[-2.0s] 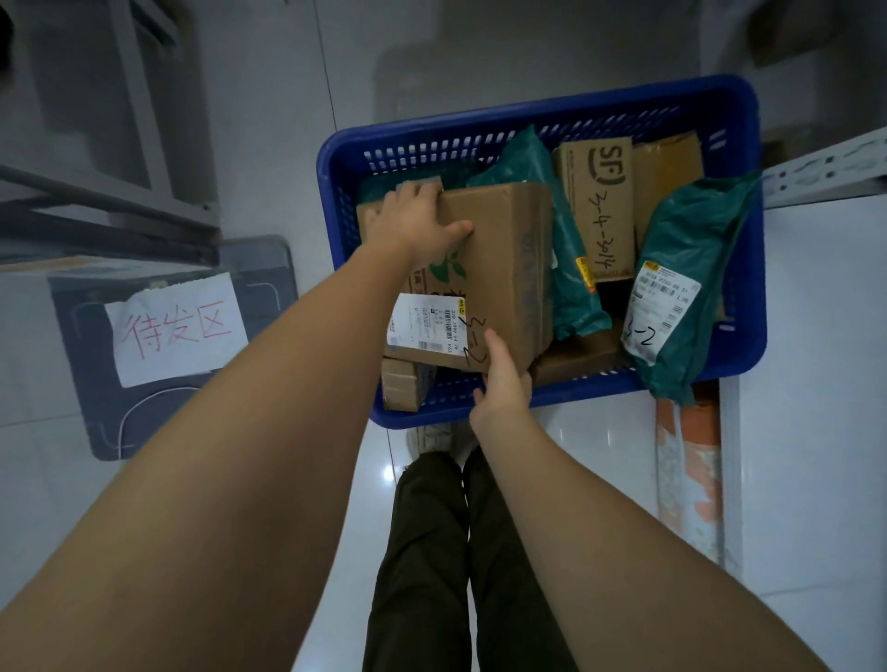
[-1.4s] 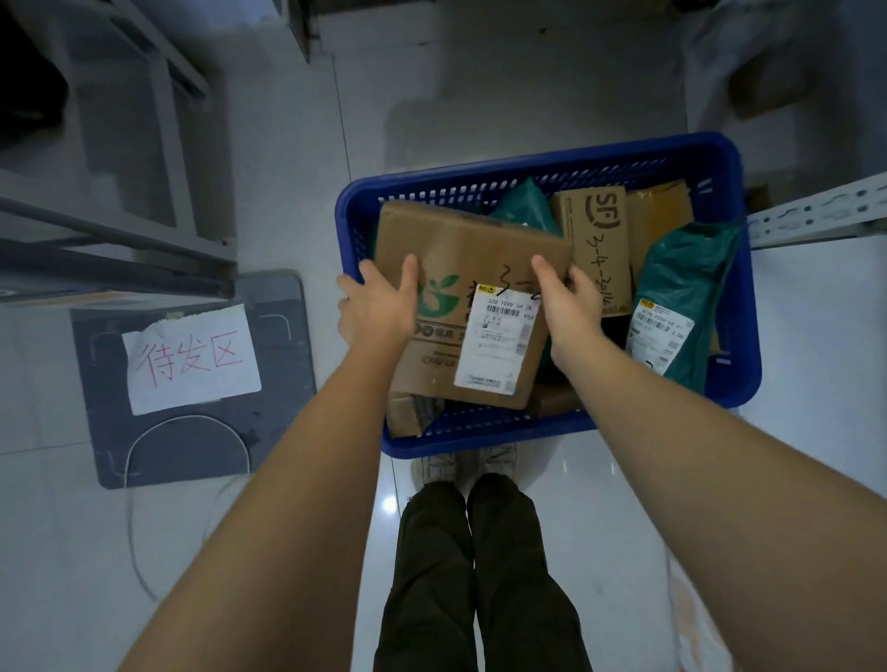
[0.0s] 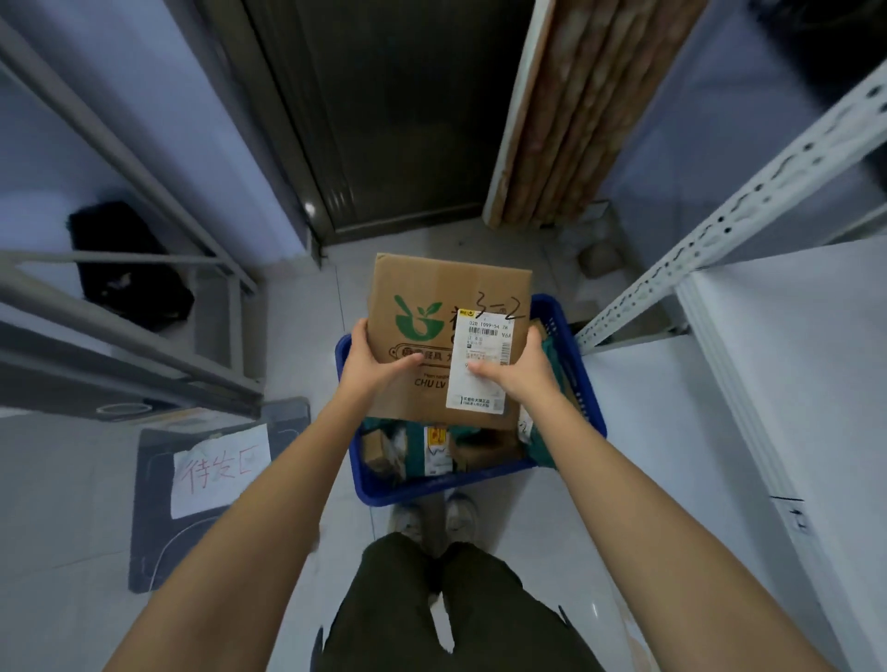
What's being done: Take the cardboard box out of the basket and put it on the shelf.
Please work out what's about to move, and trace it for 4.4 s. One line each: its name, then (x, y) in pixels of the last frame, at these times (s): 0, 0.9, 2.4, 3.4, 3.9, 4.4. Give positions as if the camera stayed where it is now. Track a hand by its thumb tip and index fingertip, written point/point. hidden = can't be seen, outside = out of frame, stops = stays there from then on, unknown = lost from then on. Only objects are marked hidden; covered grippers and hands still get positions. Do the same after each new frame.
cardboard box with green logo: (448, 341) (800, 330) hidden hidden hidden hidden
left hand: (422, 358)/(379, 321) (703, 300)/(660, 171) unknown
right hand: (467, 364)/(521, 328) (778, 422)/outside unknown

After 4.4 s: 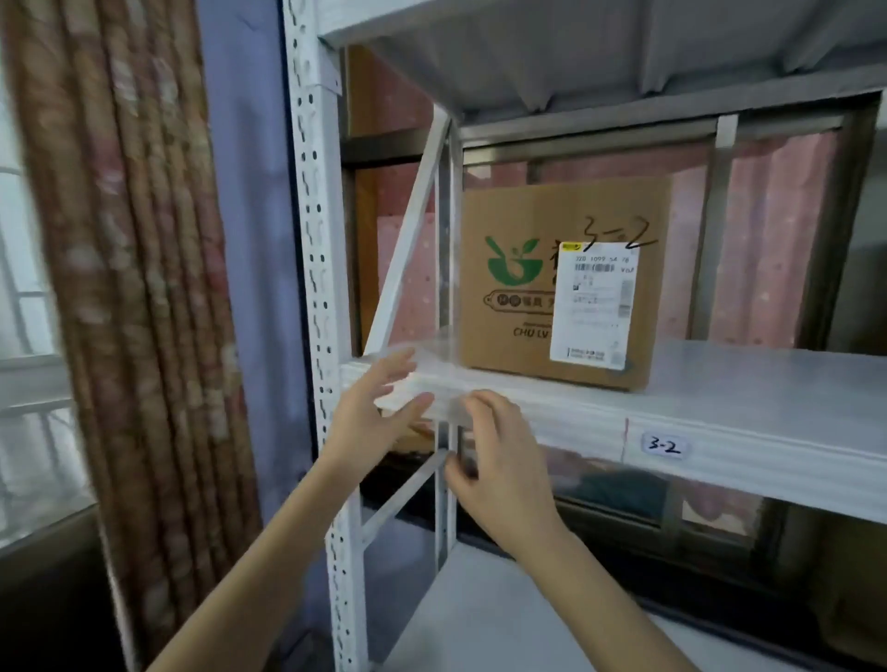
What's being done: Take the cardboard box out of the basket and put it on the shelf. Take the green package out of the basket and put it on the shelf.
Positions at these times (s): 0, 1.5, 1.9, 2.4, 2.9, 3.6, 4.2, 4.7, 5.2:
left hand: (435, 398)/(418, 349) outside outside outside outside outside outside outside outside
right hand: (447, 461)/(460, 403) outside outside outside outside outside outside outside outside

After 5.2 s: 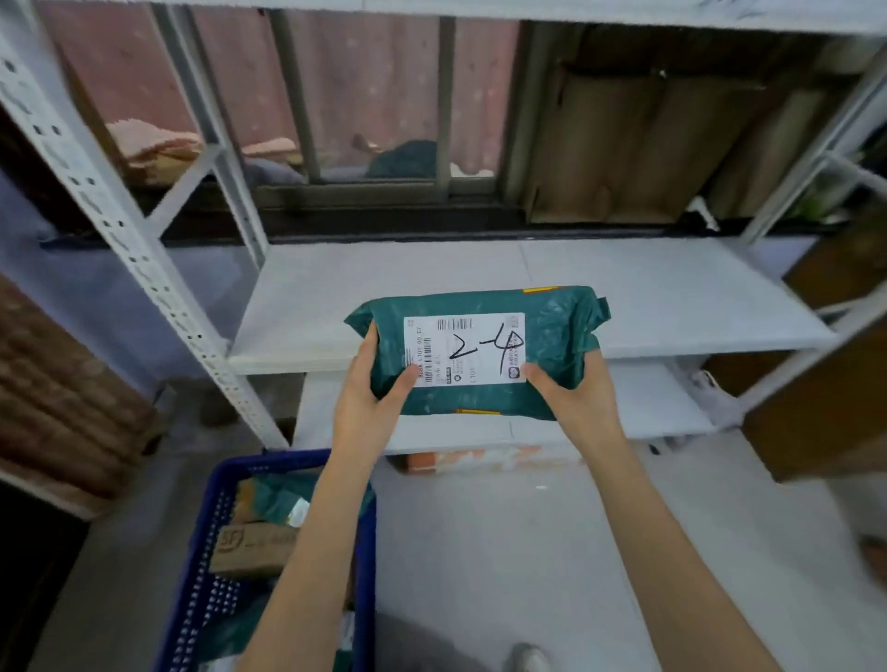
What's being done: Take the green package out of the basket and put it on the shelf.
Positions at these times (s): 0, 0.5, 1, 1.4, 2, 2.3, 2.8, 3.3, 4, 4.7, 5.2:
green package marked 2-4: (478, 352) (725, 399) outside outside outside outside outside outside hidden hidden hidden
left hand: (413, 363)/(375, 316) (658, 392)/(626, 324) (826, 429)/(799, 353) (842, 356)/(826, 292) (855, 282)/(835, 230) outside/(871, 185) outside outside unknown
right hand: (525, 362)/(555, 335) (788, 427)/(827, 409) outside outside outside outside outside outside unknown

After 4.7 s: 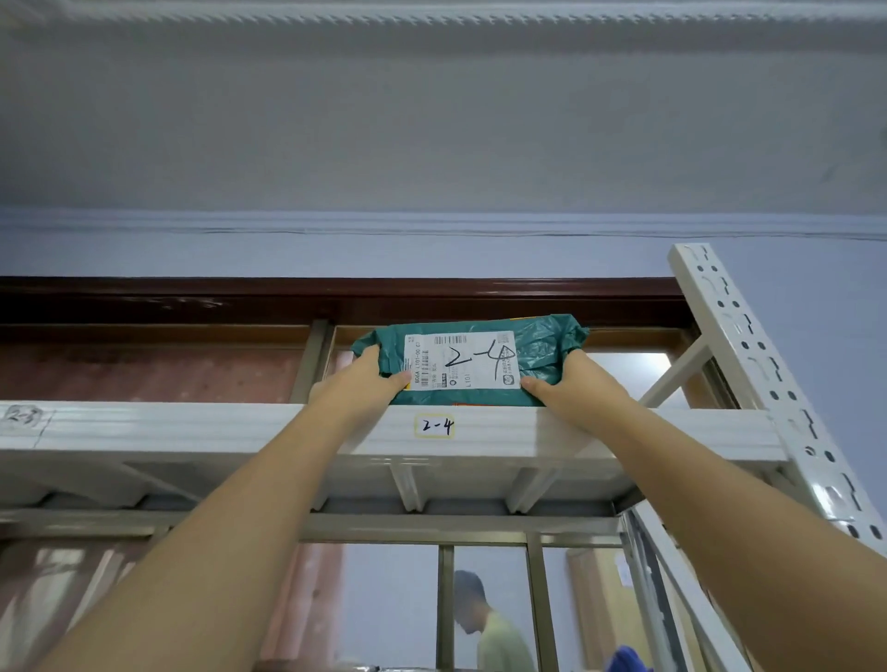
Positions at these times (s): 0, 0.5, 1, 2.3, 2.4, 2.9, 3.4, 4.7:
left hand: (415, 370)/(398, 354) (408, 353)/(366, 358) (262, 457)/(256, 428) unknown
right hand: (521, 375)/(551, 374) (522, 373)/(569, 385) (275, 465)/(292, 421) unknown

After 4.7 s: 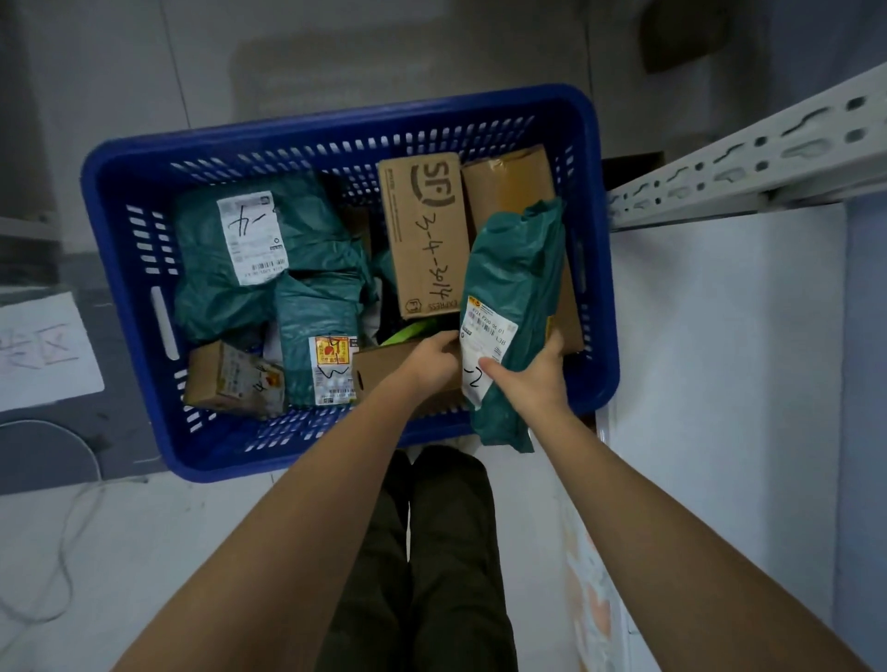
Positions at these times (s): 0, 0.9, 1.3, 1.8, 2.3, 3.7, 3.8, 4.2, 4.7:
green package marked 3-2: (510, 321) (516, 346) (493, 340) (506, 374) hidden hidden hidden hidden hidden
left hand: (455, 372)/(460, 343) (478, 340)/(484, 347) (461, 335)/(455, 324) (458, 329)/(457, 311) unknown
right hand: (479, 359)/(548, 322) (542, 387)/(538, 357) (544, 309)/(547, 297) (518, 333)/(552, 280) unknown

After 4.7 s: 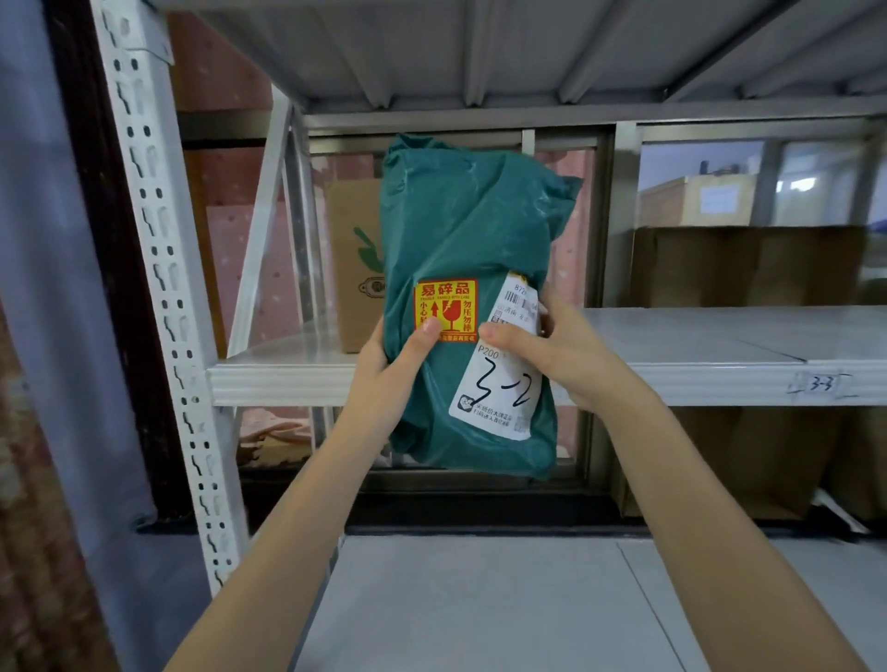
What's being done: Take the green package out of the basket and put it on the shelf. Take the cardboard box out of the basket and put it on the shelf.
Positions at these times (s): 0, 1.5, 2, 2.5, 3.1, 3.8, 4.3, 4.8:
green package marked 3-2: (471, 305) (567, 275) (573, 271) (553, 267) (553, 266) (536, 269) (536, 269) hidden
left hand: (437, 316)/(429, 301) (559, 294)/(530, 273) (554, 327)/(534, 305) (535, 321)/(505, 318) (536, 320)/(505, 303) (521, 318)/(495, 312) (309, 478)/(285, 456) outside
right hand: (478, 331)/(494, 283) (580, 303)/(592, 274) (594, 347)/(593, 326) (567, 342)/(572, 324) (568, 338)/(574, 307) (577, 324)/(596, 283) (312, 500)/(305, 444) outside

